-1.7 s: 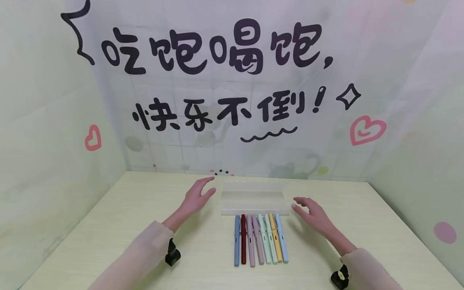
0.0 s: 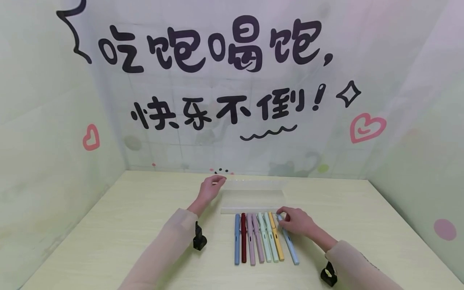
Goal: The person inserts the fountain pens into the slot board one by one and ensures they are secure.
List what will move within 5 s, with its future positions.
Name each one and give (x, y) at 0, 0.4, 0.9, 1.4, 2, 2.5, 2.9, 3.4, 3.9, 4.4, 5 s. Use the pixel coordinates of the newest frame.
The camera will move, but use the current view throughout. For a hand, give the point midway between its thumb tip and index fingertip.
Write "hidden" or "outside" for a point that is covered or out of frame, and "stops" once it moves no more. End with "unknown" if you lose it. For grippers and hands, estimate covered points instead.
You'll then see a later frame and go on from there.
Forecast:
light blue fountain pen: (289, 238) (290, 240) (291, 232) (291, 216) (290, 194) (289, 182) (287, 186) stops
right hand: (272, 219) (273, 219) (275, 208) (279, 192) (283, 173) (285, 164) (281, 166) (279, 171) stops

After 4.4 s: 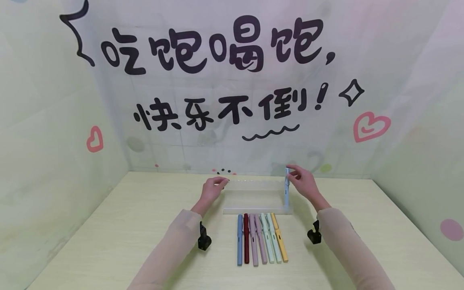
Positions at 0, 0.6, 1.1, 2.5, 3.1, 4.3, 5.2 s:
yellow fountain pen: (279, 237) (279, 237) (279, 237) (279, 237) (282, 242) (285, 239) (285, 225)
right hand: (280, 170) (281, 171) (286, 170) (267, 216) (267, 221) (270, 218) (274, 202)

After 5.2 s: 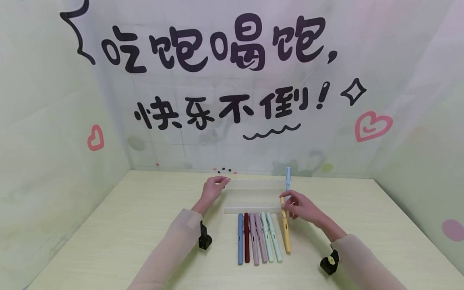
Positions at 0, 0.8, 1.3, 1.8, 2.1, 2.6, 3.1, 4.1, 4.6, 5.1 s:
yellow fountain pen: (286, 225) (289, 201) (289, 185) (285, 183) (284, 186) stops
right hand: (275, 201) (283, 179) (283, 166) (281, 165) (278, 168) (276, 170) (275, 171) (274, 171) (275, 170) (270, 184)

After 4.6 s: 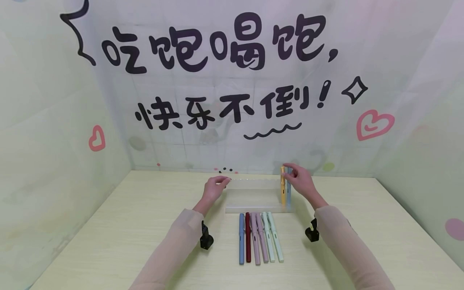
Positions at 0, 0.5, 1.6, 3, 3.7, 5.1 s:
pale mint fountain pen: (276, 237) (276, 237) (279, 238) (285, 219) (284, 193) (279, 186)
right hand: (276, 169) (271, 183) (264, 219) (272, 196) (279, 168) (272, 168)

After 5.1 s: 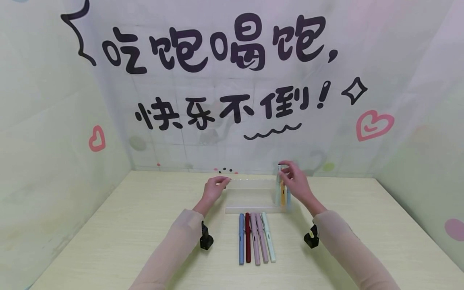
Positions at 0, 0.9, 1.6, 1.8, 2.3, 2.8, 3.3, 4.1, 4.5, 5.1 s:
pale mint fountain pen: (269, 237) (269, 237) (269, 237) (269, 237) (269, 237) (269, 237) (269, 237) (276, 243) (277, 241) (275, 226)
right hand: (272, 168) (270, 171) (269, 170) (269, 169) (269, 170) (261, 201) (257, 216) (260, 221) (260, 218) (264, 201)

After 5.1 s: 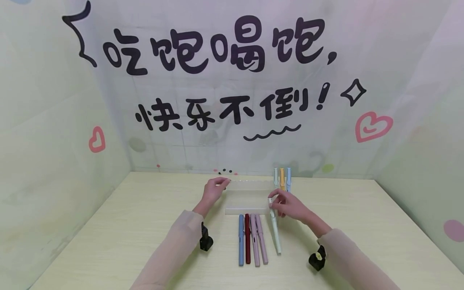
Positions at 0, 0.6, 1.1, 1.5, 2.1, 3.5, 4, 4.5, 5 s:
pale mint fountain pen: (275, 226) (276, 205) (274, 190) (274, 184) (272, 187) stops
right hand: (263, 202) (268, 179) (269, 167) (271, 165) (266, 169) (263, 169) (262, 169) (260, 176) (252, 208)

